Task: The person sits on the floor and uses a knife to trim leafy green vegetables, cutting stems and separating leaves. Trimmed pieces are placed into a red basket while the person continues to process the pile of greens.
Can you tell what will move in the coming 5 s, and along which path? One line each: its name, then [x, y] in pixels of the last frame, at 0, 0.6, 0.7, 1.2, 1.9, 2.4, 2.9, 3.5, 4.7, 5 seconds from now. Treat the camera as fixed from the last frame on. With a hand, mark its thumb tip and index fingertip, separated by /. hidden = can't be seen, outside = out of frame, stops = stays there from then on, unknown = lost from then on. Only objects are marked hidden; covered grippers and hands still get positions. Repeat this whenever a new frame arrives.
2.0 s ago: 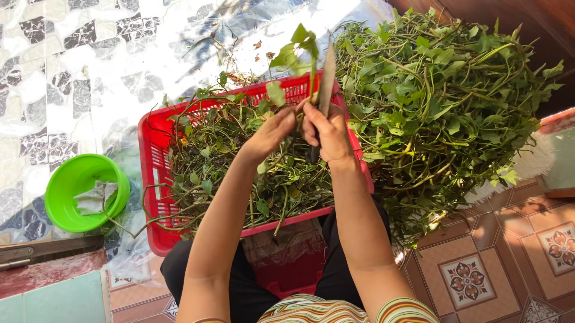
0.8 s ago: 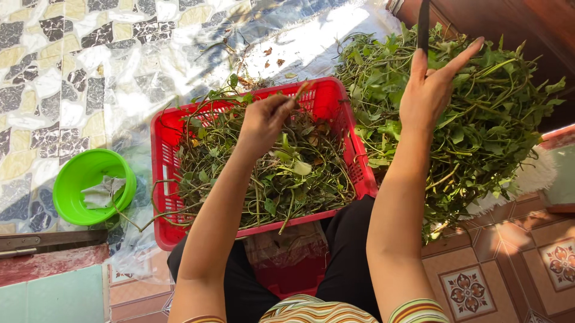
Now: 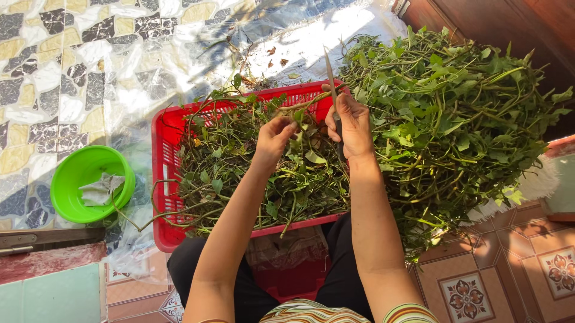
small kitchen knife: [334, 100] [358, 119] [323, 106] [281, 127] [318, 97] [461, 65] [378, 93] [302, 120] [295, 131] [282, 130]
long leafy vine stem: [301, 108] [278, 117] [282, 122] [290, 144] [283, 154] [250, 140] [281, 135] [278, 139] [277, 130] [273, 134]
cut leafy sprig: hidden hidden hidden [306, 141] [311, 122] [411, 100] hidden hidden hidden hidden
left hand: [295, 126]/[296, 124] [262, 126]/[263, 129] [265, 130]/[264, 127] [289, 152]/[288, 141] [297, 159]/[301, 157] [244, 132]/[252, 130] [278, 135]/[280, 130] [280, 138]/[279, 136] [274, 137]/[274, 134] [274, 135]/[273, 135]
right hand: [342, 98]/[324, 88] [361, 98]/[353, 77] [329, 113]/[322, 96] [291, 138]/[286, 129] [316, 111]/[322, 105] [447, 92]/[476, 77] [283, 145]/[280, 129] [297, 128]/[298, 139] [299, 144]/[313, 96] [290, 136]/[299, 134]

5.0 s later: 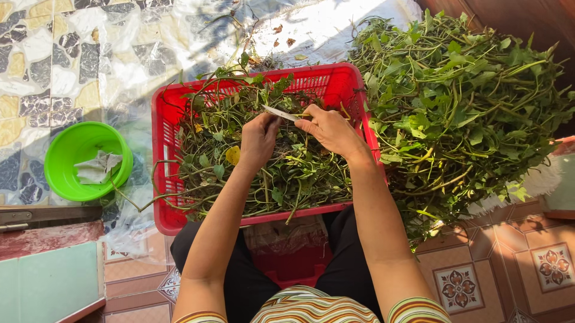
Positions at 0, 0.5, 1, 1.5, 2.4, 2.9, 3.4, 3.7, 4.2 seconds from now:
small kitchen knife: [287, 116] [395, 70] [364, 76] [336, 82] [323, 86] [298, 102] [311, 91] [321, 104] [356, 87]
long leafy vine stem: [279, 119] [262, 53] [325, 83] [307, 97] [291, 105] [290, 123] [291, 115] [290, 110] [301, 102]
left hand: [279, 121]/[278, 121] [262, 62]/[271, 63] [323, 92]/[321, 88] [291, 111]/[292, 112] [275, 123]/[274, 117] [282, 132]/[289, 125] [280, 128]/[284, 119] [278, 128]/[281, 120] [272, 126]/[277, 121]
right hand: [297, 123]/[305, 121] [397, 77]/[384, 64] [298, 118]/[306, 103] [345, 86]/[324, 86] [319, 100]/[321, 74] [307, 113]/[307, 90] [313, 108]/[317, 78] [330, 116]/[348, 72] [354, 100]/[355, 80]

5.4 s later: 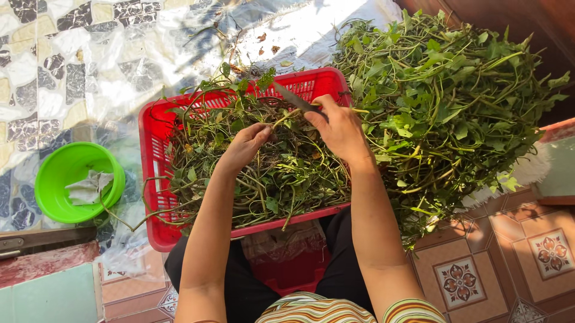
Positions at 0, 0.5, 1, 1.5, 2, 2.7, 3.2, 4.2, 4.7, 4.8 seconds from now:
small kitchen knife: [302, 104] [322, 92] [268, 125] [266, 122] [260, 122] [314, 110] [346, 83] [279, 116] [411, 68] [381, 70]
long leafy vine stem: [287, 116] [283, 105] [265, 133] [259, 136] [258, 147] [248, 116] [265, 122] [281, 128] hidden hidden
left hand: [270, 127]/[274, 121] [273, 132]/[280, 126] [270, 129]/[271, 127] [253, 123]/[262, 117] [261, 130]/[269, 132] [242, 123]/[251, 112] [258, 128]/[267, 124] [272, 132]/[274, 130] [235, 172]/[243, 154] [242, 163]/[248, 155]
right hand: [307, 112]/[316, 99] [326, 103]/[329, 96] [279, 133]/[278, 103] [276, 134]/[280, 107] [270, 136]/[265, 110] [319, 115]/[312, 92] [344, 87]/[334, 96] [299, 128]/[306, 95] [403, 88]/[451, 70] [380, 87]/[422, 70]

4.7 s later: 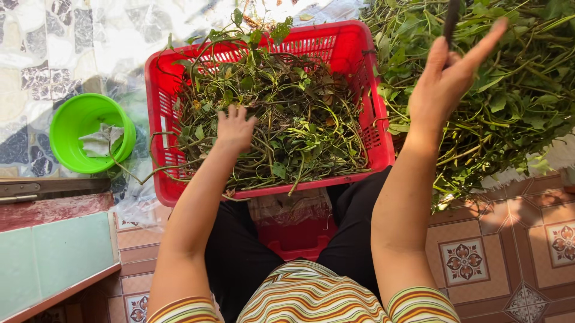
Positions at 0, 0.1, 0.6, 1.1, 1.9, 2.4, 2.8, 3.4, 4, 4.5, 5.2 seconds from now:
small kitchen knife: [451, 22] [415, 25] [404, 19] [388, 26] [321, 78] [326, 109] [319, 75] [307, 53] [286, 67] [278, 72] [294, 60]
tangled bunch of vines: [270, 121] [271, 122] [274, 96] [272, 123] stops
thick green vine stem: hidden hidden hidden hidden [274, 49] [268, 64] [269, 63] [277, 72] [269, 79] [269, 81] [267, 77]
left hand: [242, 139]/[252, 120] [250, 130]/[256, 121] [255, 30]/[244, 22] [254, 86]/[250, 75] [249, 65]/[244, 64] [250, 76]/[246, 75] [249, 76]/[247, 76] [259, 75]/[260, 75] [255, 86]/[253, 91] [254, 89]/[249, 96] [250, 97]/[247, 87]
right hand: [438, 48]/[501, 27] [411, 46]/[464, 26] [398, 46]/[429, 19] [385, 41]/[410, 18] [322, 67]/[310, 49] [309, 83]/[293, 82] [311, 73]/[321, 41] [308, 65]/[311, 38] [292, 86]/[296, 49] [295, 87]/[307, 41] [305, 75]/[312, 58]

